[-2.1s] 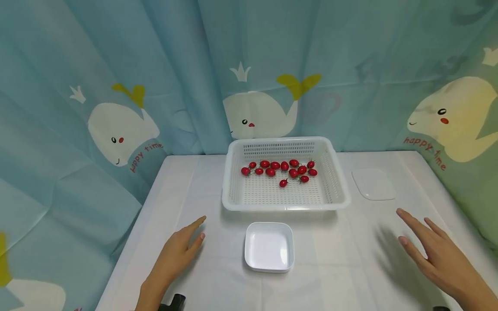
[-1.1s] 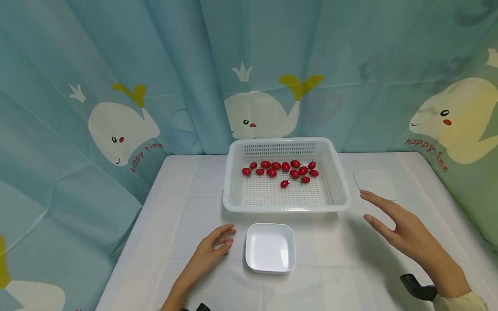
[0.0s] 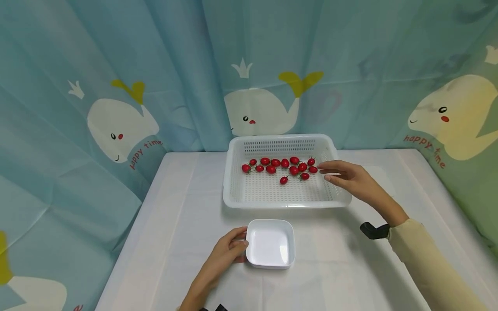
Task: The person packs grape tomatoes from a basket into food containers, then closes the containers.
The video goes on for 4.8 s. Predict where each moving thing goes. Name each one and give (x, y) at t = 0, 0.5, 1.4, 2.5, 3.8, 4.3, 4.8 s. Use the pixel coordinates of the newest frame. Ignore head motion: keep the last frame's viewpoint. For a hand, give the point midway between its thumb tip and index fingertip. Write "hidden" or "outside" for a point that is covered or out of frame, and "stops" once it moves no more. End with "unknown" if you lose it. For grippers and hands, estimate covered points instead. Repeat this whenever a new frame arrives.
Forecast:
red grape tomato: (305, 176) (305, 176) (303, 177) hidden (286, 202) (288, 199) (289, 196)
right hand: (322, 173) (310, 173) (302, 175) unknown

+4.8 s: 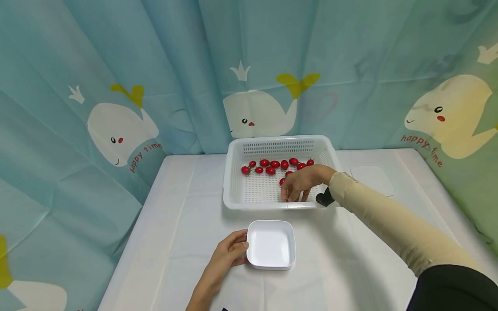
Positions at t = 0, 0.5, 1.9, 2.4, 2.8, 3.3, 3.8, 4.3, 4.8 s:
red grape tomato: (289, 196) (290, 193) (281, 223) (275, 230) (268, 236) (264, 242) (262, 242) stops
right hand: (287, 203) (288, 193) (279, 226) (273, 232) (267, 240) (264, 244) (261, 246) (263, 244) (262, 235)

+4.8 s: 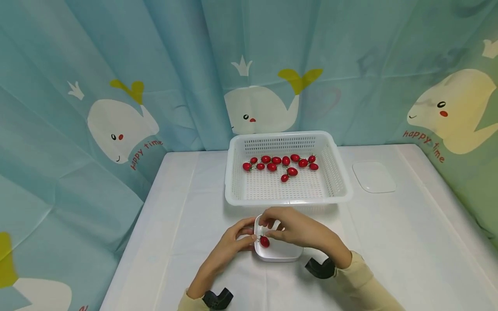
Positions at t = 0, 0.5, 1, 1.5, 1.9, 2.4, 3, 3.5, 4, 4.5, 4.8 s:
right hand: (264, 231) (277, 194) (299, 160) (294, 154) (297, 160) (300, 164) (301, 166) (301, 171) (300, 168) (300, 163) (300, 161)

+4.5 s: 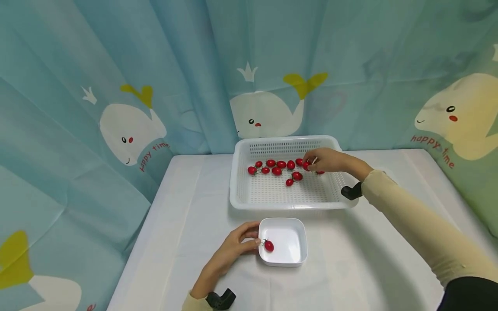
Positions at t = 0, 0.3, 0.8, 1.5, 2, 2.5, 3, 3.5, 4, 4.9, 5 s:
red grape tomato: (307, 166) (306, 163) (301, 168) (295, 194) (290, 209) (285, 221) (276, 231) (273, 234) (271, 239) (274, 237) (275, 237)
right hand: (305, 167) (305, 165) (301, 170) (295, 195) (289, 210) (282, 223) (275, 234) (272, 238) (271, 243) (273, 238) (274, 237)

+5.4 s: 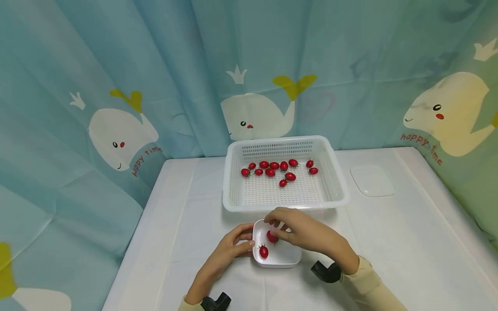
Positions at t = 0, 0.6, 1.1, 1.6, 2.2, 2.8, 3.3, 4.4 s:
right hand: (268, 230) (276, 186) (291, 165) (293, 166) (290, 172) (290, 178) stops

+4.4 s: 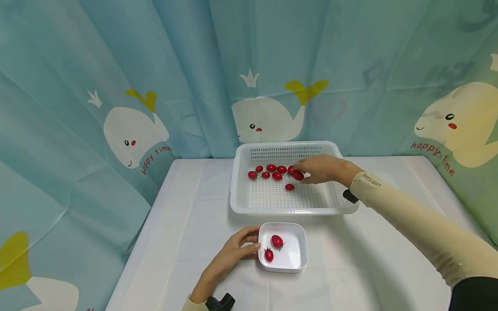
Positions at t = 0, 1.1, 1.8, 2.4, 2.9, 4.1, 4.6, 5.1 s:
red grape tomato: (298, 175) (299, 194) (286, 226) (280, 244) (280, 254) (278, 262) stops
right hand: (300, 182) (298, 201) (284, 231) (283, 249) (283, 260) (279, 262) (279, 262) (275, 242)

